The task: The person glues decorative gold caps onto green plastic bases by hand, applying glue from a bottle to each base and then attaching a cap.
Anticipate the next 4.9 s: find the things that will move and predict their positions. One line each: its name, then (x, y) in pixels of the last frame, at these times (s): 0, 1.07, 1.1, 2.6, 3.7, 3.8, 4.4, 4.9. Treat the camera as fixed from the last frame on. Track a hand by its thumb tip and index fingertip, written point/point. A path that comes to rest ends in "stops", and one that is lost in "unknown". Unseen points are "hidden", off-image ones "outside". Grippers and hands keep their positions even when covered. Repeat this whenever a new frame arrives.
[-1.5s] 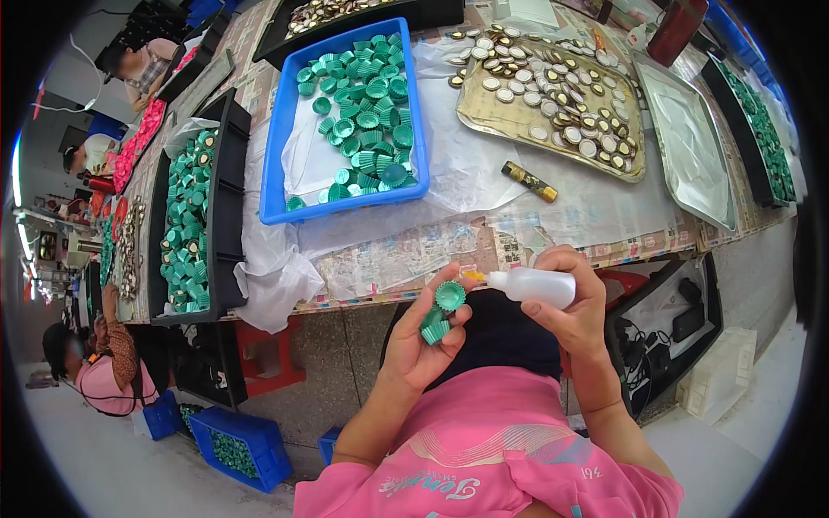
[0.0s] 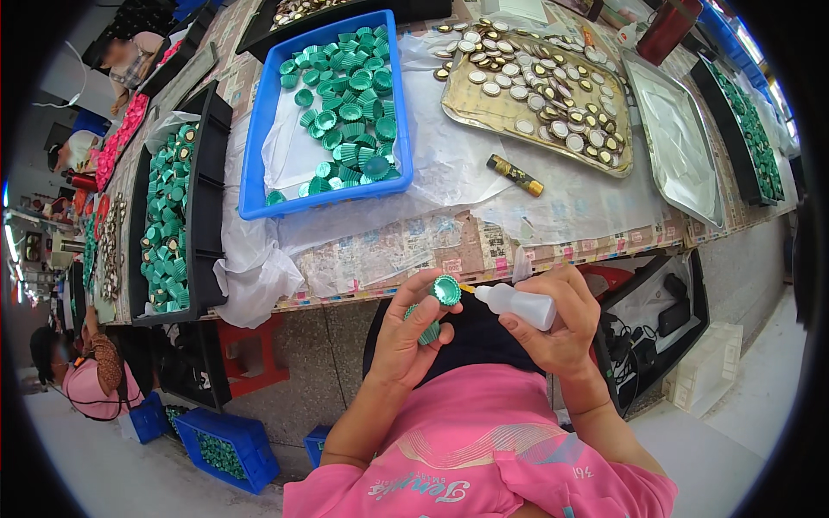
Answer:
white glue bottle with yellow nozzle: (519, 306) (483, 245) stops
green fluted plastic base: (446, 291) (448, 264) (456, 262) (486, 295) (465, 289) (466, 289) (452, 288) (467, 295)
green fluted plastic base: (426, 329) (438, 305) (447, 302) (470, 337) (451, 324) (449, 325) (430, 311) (447, 309)
gold and brown decorative cap: hidden hidden hidden (557, 112) (475, 290) (474, 289) (458, 291) (467, 295)
left hand: (436, 304)/(438, 272) (445, 298)/(425, 246) (453, 294)/(432, 240) (465, 315)/(476, 268) (442, 285)/(467, 263) (444, 287)/(467, 263) (460, 299)/(459, 263) (476, 300)/(478, 278)
right hand: (503, 315)/(523, 287) (516, 236)/(524, 208) (527, 226)/(534, 199) (557, 115)/(555, 104) (491, 309)/(486, 283) (490, 307)/(485, 283) (474, 313)/(469, 288) (486, 314)/(482, 279)

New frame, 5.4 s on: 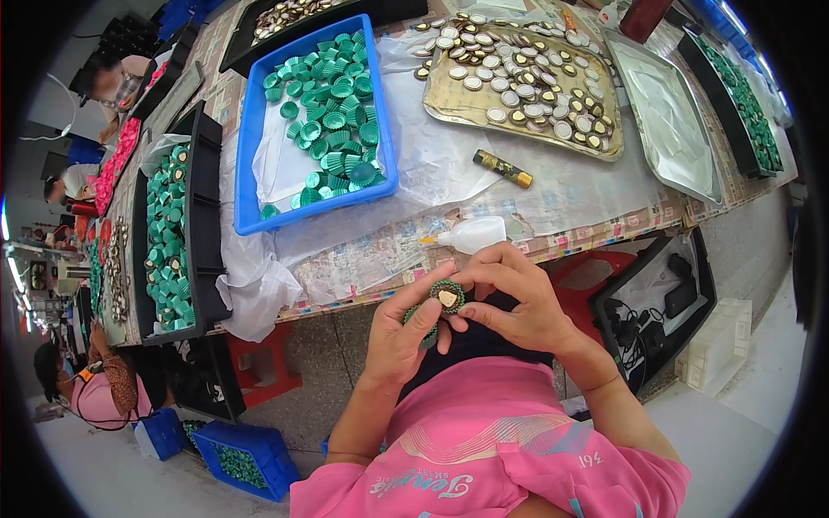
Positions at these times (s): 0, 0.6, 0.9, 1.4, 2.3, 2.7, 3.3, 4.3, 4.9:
green fluted plastic base: (447, 297) (186, 288) hidden hidden hidden hidden hidden hidden hidden
green fluted plastic base: (425, 329) (203, 328) (163, 313) (519, 403) (483, 457) (470, 454) (464, 459) (490, 422) (539, 378)
gold and brown decorative cap: (448, 298) (189, 288) hidden hidden hidden hidden hidden hidden hidden
left hand: (438, 299)/(448, 268) (183, 293)/(174, 266) (129, 288)/(134, 265) (532, 384)/(542, 364) (494, 438)/(503, 434) (479, 442)/(483, 436) (469, 445)/(475, 444) (496, 404)/(503, 395) (544, 360)/(553, 350)
right hand: (467, 312)/(460, 280) (426, 329)/(414, 311) (461, 323)/(454, 302) (527, 268)/(530, 239) unknown

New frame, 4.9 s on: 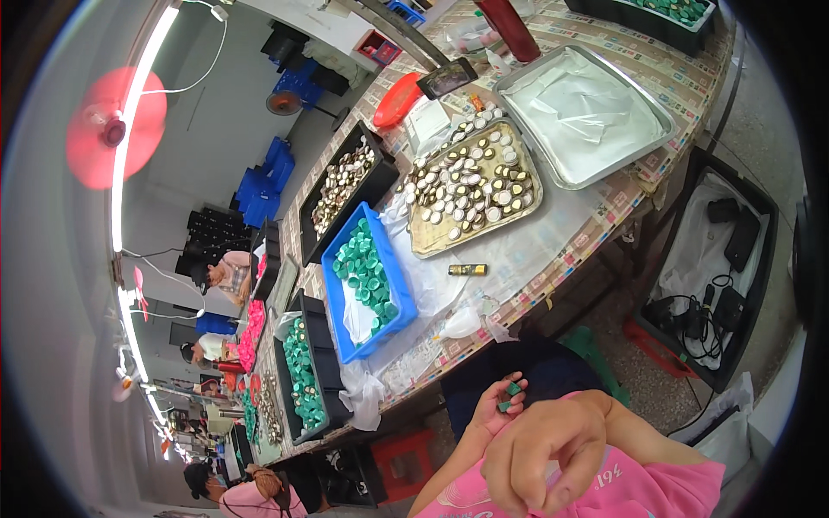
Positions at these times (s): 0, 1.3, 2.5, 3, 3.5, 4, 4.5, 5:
green fluted plastic base: (509, 396) (487, 381) hidden (420, 442) (424, 413) (415, 389) (411, 387) (397, 274)
left hand: (507, 382)/(519, 373) (491, 363)/(493, 357) (429, 411)/(421, 412) (431, 440)/(429, 441) (439, 410)/(438, 412) (428, 383)/(430, 389) (425, 380)/(428, 387) (413, 262)/(413, 256)
right hand: (560, 507)/(536, 510) (525, 275)/(525, 275) (455, 210)/(453, 189) (448, 156)/(443, 145) (470, 109)/(472, 106) (491, 125)/(475, 111) (488, 122)/(482, 108) (491, 115)/(488, 103)

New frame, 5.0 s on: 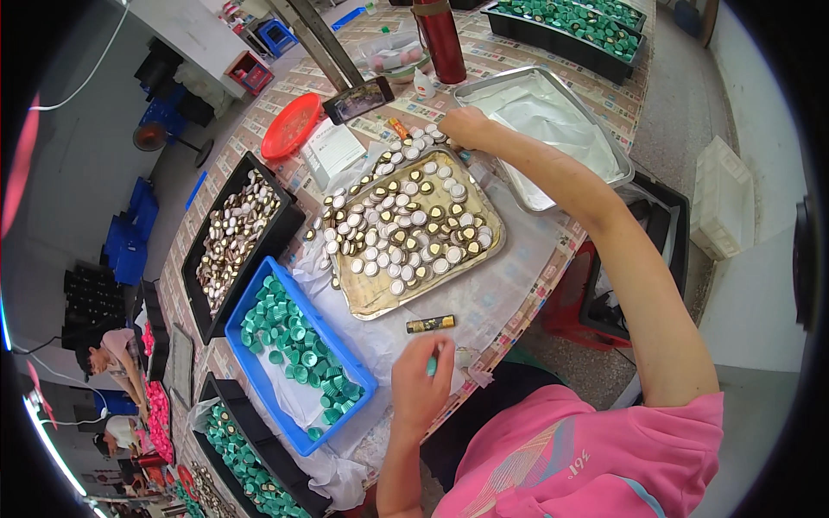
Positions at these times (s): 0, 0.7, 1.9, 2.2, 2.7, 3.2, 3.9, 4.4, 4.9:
green fluted plastic base: (431, 366) hidden hidden hidden hidden (343, 381) (366, 429) (396, 428) (418, 435)
handful of gold and white caps: (422, 137) (422, 137) (395, 138) (391, 133) (402, 196) hidden hidden hidden hidden
left hand: (451, 347)/(446, 338) (437, 294)/(444, 281) (378, 156)/(373, 142) (380, 147)/(371, 131) (365, 216)/(375, 195) (371, 370)/(383, 363) (385, 413)/(393, 405) (417, 410)/(424, 404) (436, 419)/(442, 412)
right hand: (462, 148)/(456, 134) (470, 138)/(459, 127) (399, 158)/(395, 129) (383, 157)/(380, 127) (405, 199)/(391, 171) (413, 131)/(420, 111) (395, 162)/(394, 151) (381, 177)/(389, 143) (391, 156)/(389, 148)

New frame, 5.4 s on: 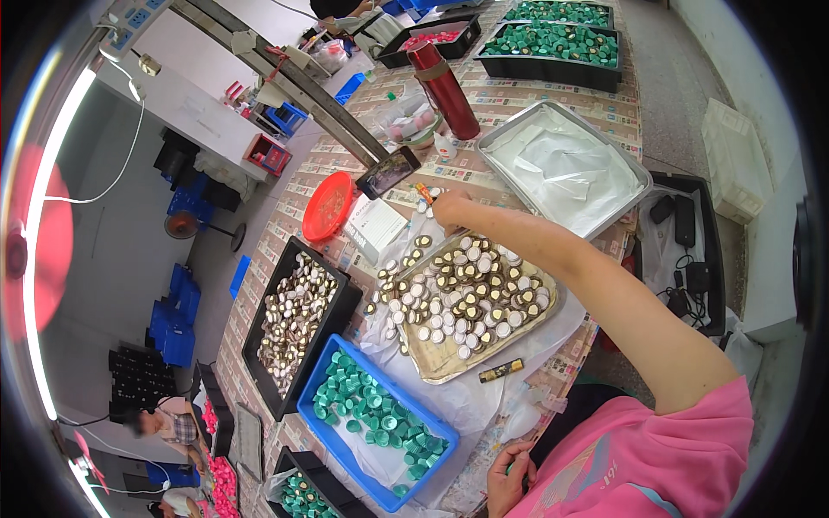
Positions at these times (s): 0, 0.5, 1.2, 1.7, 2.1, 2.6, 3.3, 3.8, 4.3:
left hand: (526, 450)/(531, 443) (523, 456)/(526, 447) (531, 454)/(536, 448) (545, 453)/(547, 446) (553, 463)/(556, 454) (542, 469)/(545, 461) (426, 379)/(413, 370) (452, 387)/(427, 375) (428, 377)/(412, 369)
right hand: (448, 237)/(446, 218) (452, 234)/(458, 226) (449, 198)/(439, 187) (453, 194)/(451, 190) (465, 229)/(459, 231) (434, 216)/(424, 213) (457, 278)/(449, 269) (452, 285)/(438, 272) (436, 332)/(421, 319)

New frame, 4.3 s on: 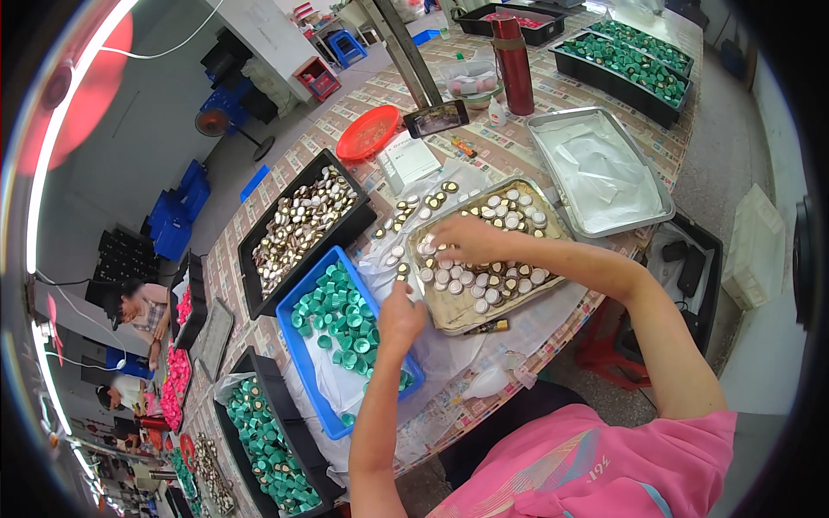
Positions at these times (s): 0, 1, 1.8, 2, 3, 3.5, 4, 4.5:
green fluted plastic base: hidden hidden (373, 247) (359, 249) hidden hidden hidden (368, 216)
handful of gold and white caps: (407, 211) (407, 211) (407, 211) (407, 211) (407, 211) (407, 211) (386, 219) (390, 206)
left hand: (420, 304)/(407, 292) (400, 250)/(398, 237) (377, 246)/(375, 237) (368, 241)/(365, 232) (394, 251)/(384, 249) (373, 235)/(366, 225) (381, 228)/(374, 214) (381, 222)/(377, 202)
right hand: (443, 261)/(433, 246) (429, 213)/(427, 185) (443, 207)/(435, 196) (443, 202)/(439, 197) (429, 223)/(431, 220) (395, 220)/(395, 197) (390, 230)/(382, 212) (390, 220)/(380, 202)

